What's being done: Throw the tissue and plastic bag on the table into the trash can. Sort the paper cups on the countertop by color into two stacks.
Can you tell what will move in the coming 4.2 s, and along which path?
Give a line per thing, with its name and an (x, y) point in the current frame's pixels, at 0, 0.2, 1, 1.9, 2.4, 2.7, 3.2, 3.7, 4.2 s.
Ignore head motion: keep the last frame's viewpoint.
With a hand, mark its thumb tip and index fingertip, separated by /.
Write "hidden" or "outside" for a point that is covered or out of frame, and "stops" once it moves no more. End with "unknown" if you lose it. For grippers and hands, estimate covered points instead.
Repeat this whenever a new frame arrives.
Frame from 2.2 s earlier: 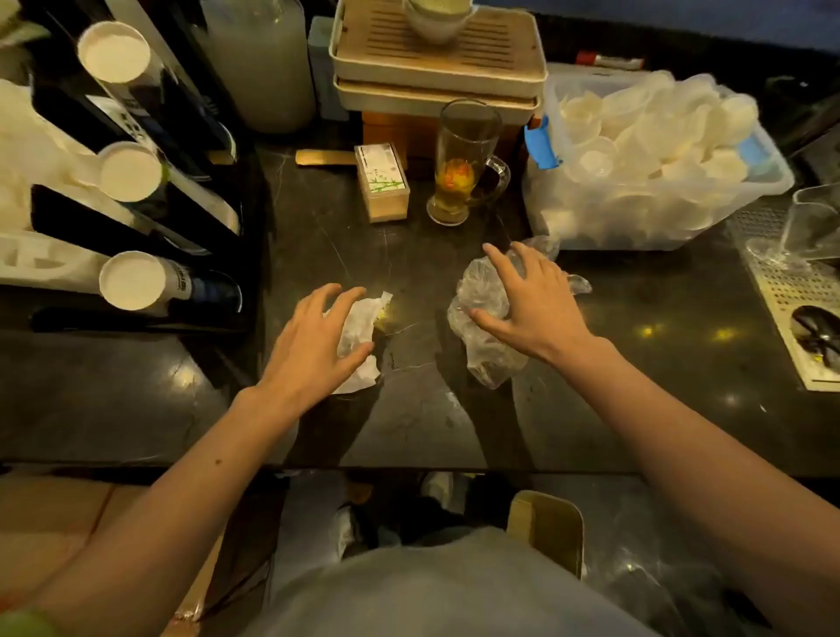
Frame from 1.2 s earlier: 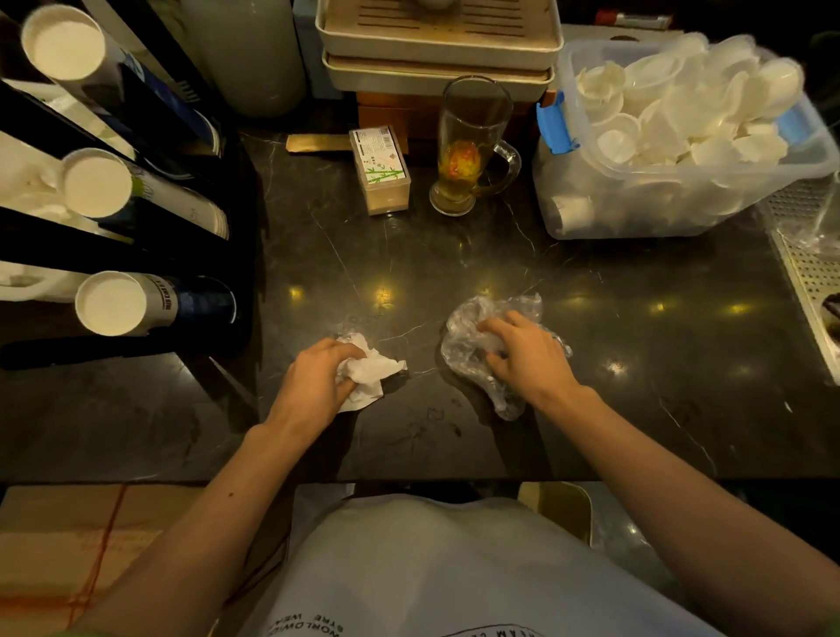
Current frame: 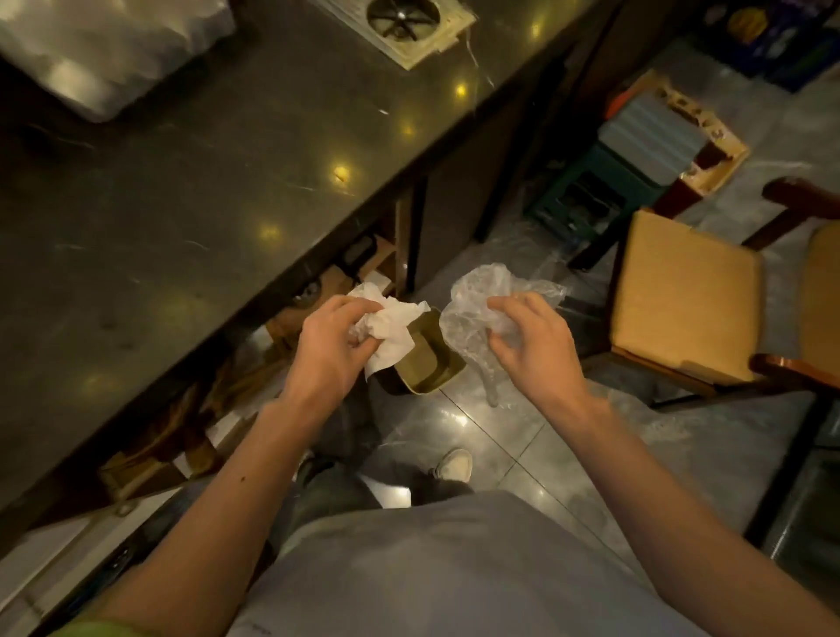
crumpled white tissue: (387, 324) (424, 327) (416, 343) (409, 345) hidden hidden hidden hidden hidden
clear plastic bag: (483, 315) (506, 331) (454, 360) (433, 367) (417, 353) (417, 353) (417, 353) (417, 353) hidden
left hand: (379, 336)/(382, 308) (416, 334)/(418, 309) (411, 344)/(409, 332) (409, 348)/(403, 335) (411, 350)/(408, 337) (421, 339)/(416, 331) (480, 307)/(472, 296) outside outside
right hand: (489, 334)/(486, 302) (520, 346)/(517, 316) (460, 352)/(456, 336) (433, 363)/(431, 344) (433, 355)/(435, 336) (441, 346)/(442, 325) (512, 308)/(523, 281) outside outside

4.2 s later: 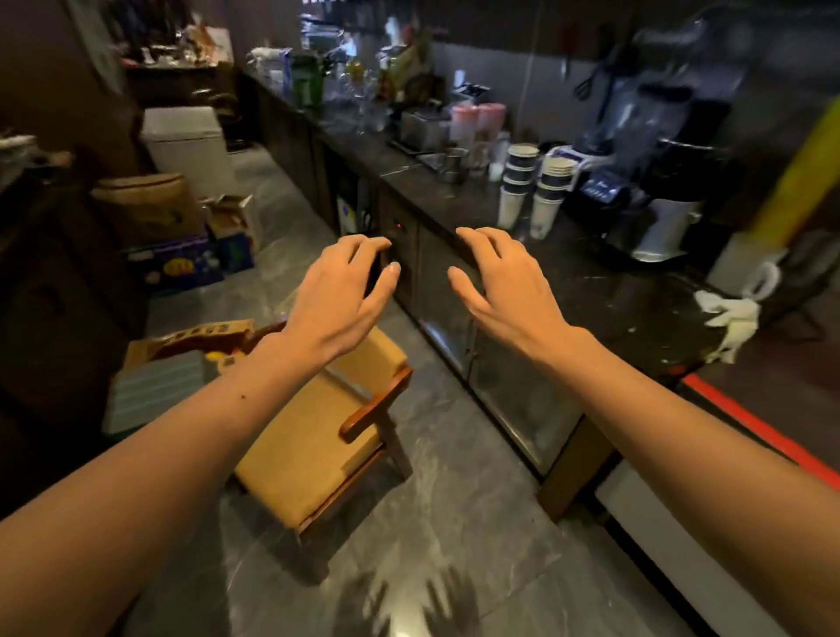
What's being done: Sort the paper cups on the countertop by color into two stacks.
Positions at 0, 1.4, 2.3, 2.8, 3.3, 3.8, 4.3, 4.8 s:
small stack of white paper cups: (558, 171) (558, 171) (558, 171) (554, 169) (556, 157) (574, 138) (585, 179) (576, 215)
left hand: (394, 267)/(383, 247) (535, 177)/(531, 171) (552, 183)/(541, 168) (554, 185)/(546, 172) (553, 184)/(548, 171) (552, 185)/(547, 172) (553, 189)/(546, 176) (550, 196)/(544, 182)
right hand: (455, 270)/(464, 231) (561, 172)/(572, 159) (557, 166)/(577, 158) (549, 169)/(568, 162) (554, 156)/(573, 151) (581, 136)/(601, 134) (583, 184)/(609, 180) (569, 217)/(601, 218)

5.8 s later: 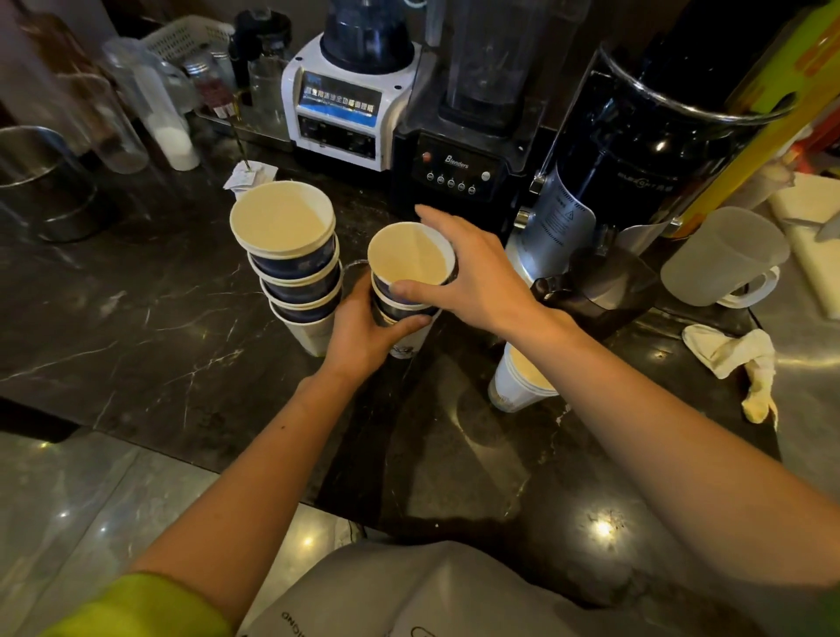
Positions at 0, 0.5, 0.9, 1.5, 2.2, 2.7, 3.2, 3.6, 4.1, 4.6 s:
blue paper cup: (411, 267) (505, 181) (455, 283) (439, 292) stops
white paper cup with blue base: hidden (394, 299) (394, 299) (394, 299) (405, 248) (598, 273) (560, 338) (535, 359) stops
blue paper cup: (402, 309) (402, 309) (402, 309) (402, 309) (402, 309) (402, 309) (402, 309) (402, 309) (385, 309) (485, 191)
left hand: (424, 316)/(387, 263) (419, 329)/(377, 270) (414, 341)/(370, 280) (411, 347)/(369, 287) (405, 346)/(364, 288) (424, 343)/(363, 275) (417, 340)/(361, 279) (417, 341)/(363, 279) (413, 356)/(364, 290) (415, 358)/(363, 300)
right hand: (394, 286)/(418, 205) (519, 171)/(568, 130) (441, 286)/(466, 233) (408, 310)/(401, 288) (463, 220)/(457, 222) (665, 287)/(651, 280) (596, 363)/(584, 346) (509, 353)/(499, 331) (401, 320)/(399, 320) (524, 180)/(524, 178)

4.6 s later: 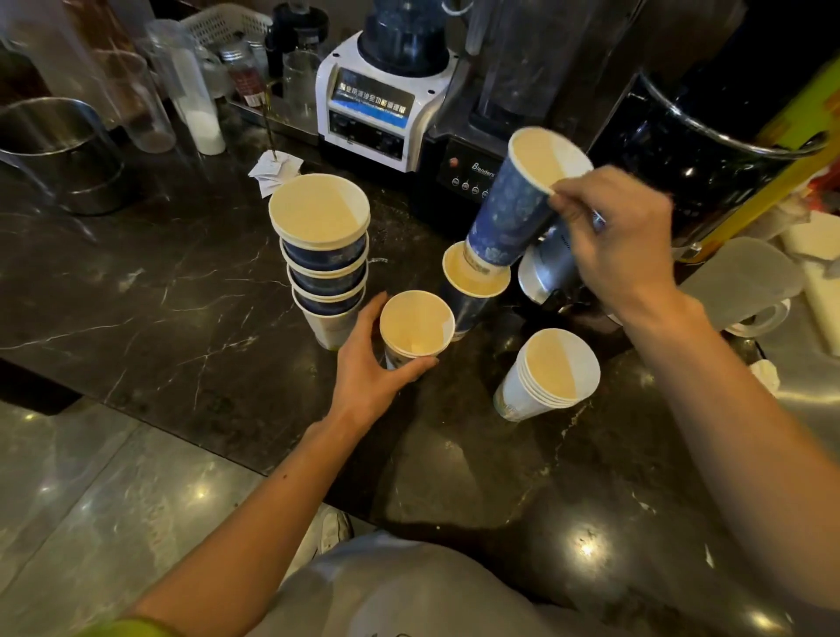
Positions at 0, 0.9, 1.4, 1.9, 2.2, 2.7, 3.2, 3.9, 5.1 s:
blue paper cup: (522, 200) (479, 262) stops
pair of white paper cups with dark print: (415, 335) (426, 312) (479, 296) (523, 284) (601, 264) (585, 332) (563, 354) stops
white paper cup with blue base: (319, 210) (319, 210) (319, 210) (319, 210) (319, 210) (319, 210) (319, 210) (356, 237) (495, 230)
left hand: (433, 358)/(386, 296) (438, 341)/(396, 274) (476, 327)/(429, 238) (382, 266)/(288, 182) (362, 272)/(305, 203) (361, 274)/(298, 210) (363, 279)/(288, 193) (383, 295)/(340, 225) (380, 293)/(331, 225)
right hand: (562, 192)/(560, 190) (462, 350)/(470, 265) (478, 338)/(503, 264) (526, 324)/(557, 254) (596, 306)/(642, 240) (571, 375)/(615, 307) (548, 344)/(591, 279) (371, 270)/(364, 275) (529, 219)/(526, 218)

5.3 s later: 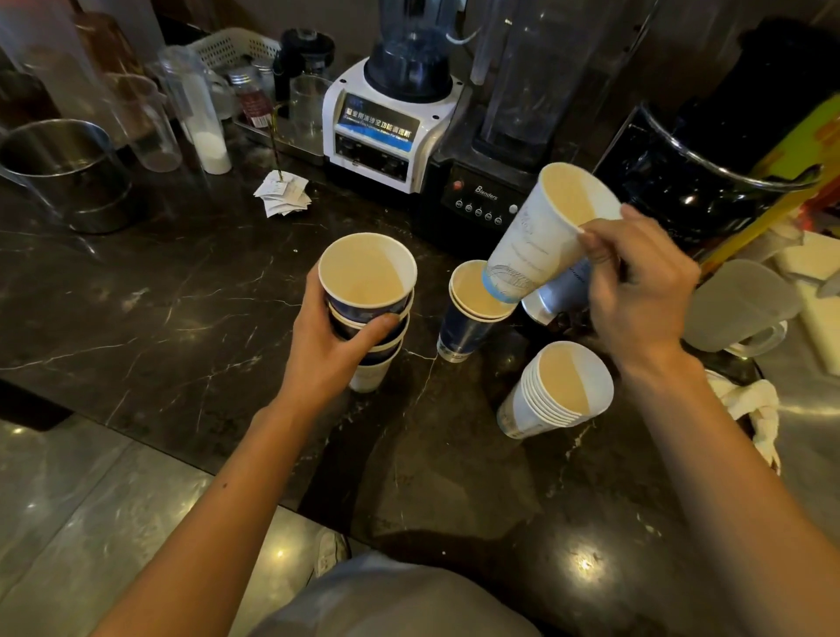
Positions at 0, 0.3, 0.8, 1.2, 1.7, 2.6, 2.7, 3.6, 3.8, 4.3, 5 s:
white paper cup with blue base: (549, 232) (640, 298) (573, 372) (583, 369) (583, 369) (583, 369) (583, 369) (583, 369) hidden hidden hidden
blue paper cup: (367, 282) (367, 282) (367, 282) (367, 282) (531, 189) (487, 285) stops
white paper cup with green and blue base: hidden hidden hidden hidden (371, 293) (372, 296) (372, 298) (636, 325) (587, 358) (573, 374) (573, 374)
blue paper cup: (364, 328) (364, 328) (364, 328) (364, 328) (364, 328) (364, 328) (364, 328) (364, 328) (364, 328) (364, 328) (526, 224)
left hand: (389, 320)/(342, 254) (386, 320)/(340, 255) (389, 318)/(342, 255) (397, 324)/(349, 261) (392, 332)/(348, 261) (393, 340)/(355, 274) (398, 338)/(357, 273) (385, 340)/(351, 273) (387, 338)/(351, 271) (397, 362)/(364, 289) (390, 360)/(351, 289)
right hand: (603, 232)/(595, 231) (724, 309)/(703, 310) (563, 401)/(553, 398) (400, 315)/(386, 289) (602, 193)/(595, 187) (392, 326)/(383, 322) (394, 324)/(391, 330) (718, 334)/(694, 331) (608, 393)/(598, 389) (411, 347)/(403, 310) (560, 234)/(558, 226)

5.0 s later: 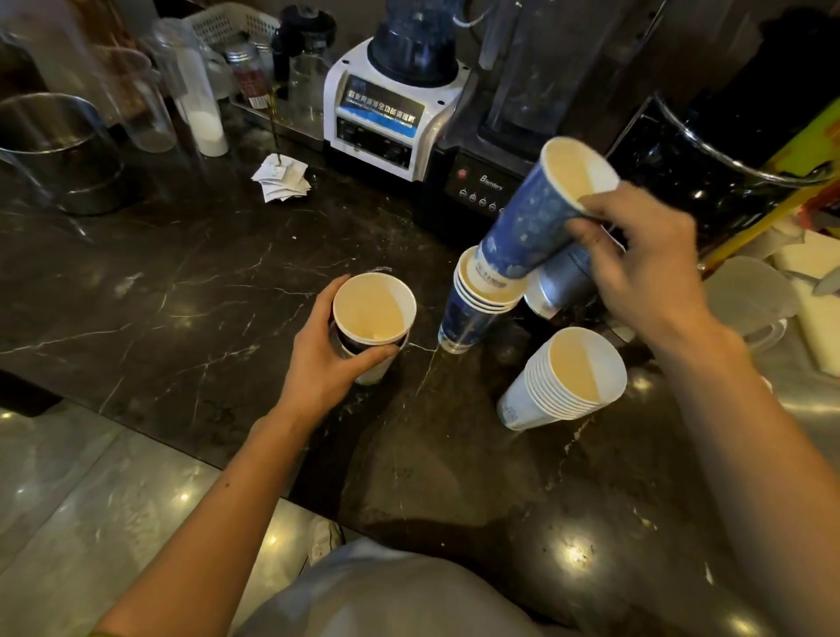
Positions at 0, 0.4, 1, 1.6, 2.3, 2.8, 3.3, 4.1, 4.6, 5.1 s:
blue paper cup: (541, 214) (492, 269) (496, 274) (496, 274) (496, 274) (496, 274) (496, 274) hidden hidden hidden
white paper cup with green and blue base: (374, 309) (374, 309) (374, 310) (673, 250) (600, 362) (600, 362) (600, 362) (600, 362) (600, 362) hidden
blue paper cup: (366, 347) (366, 347) (366, 347) (366, 347) (401, 322) (440, 327) (557, 193) (498, 264) stops
white paper cup with green and blue base: (373, 372) (373, 372) (373, 372) (373, 372) (390, 373) (418, 384) (415, 357) (452, 333) (646, 284) (610, 360)
left hand: (393, 352)/(354, 278) (393, 353)/(355, 280) (391, 356)/(357, 284) (394, 361)/(355, 282) (413, 375)/(380, 296) (447, 387)/(421, 303) (434, 386)/(407, 309) (464, 349)/(431, 275) (508, 292)/(489, 241) (505, 323)/(467, 234)
right hand: (572, 226)/(569, 217) (492, 304)/(481, 286) (394, 335)/(388, 342) (746, 272)/(729, 267) (573, 372)/(565, 341) (458, 356)/(449, 343) (625, 193)/(617, 184) (498, 343)/(490, 265) (670, 313)/(728, 239) (605, 396)/(656, 323)

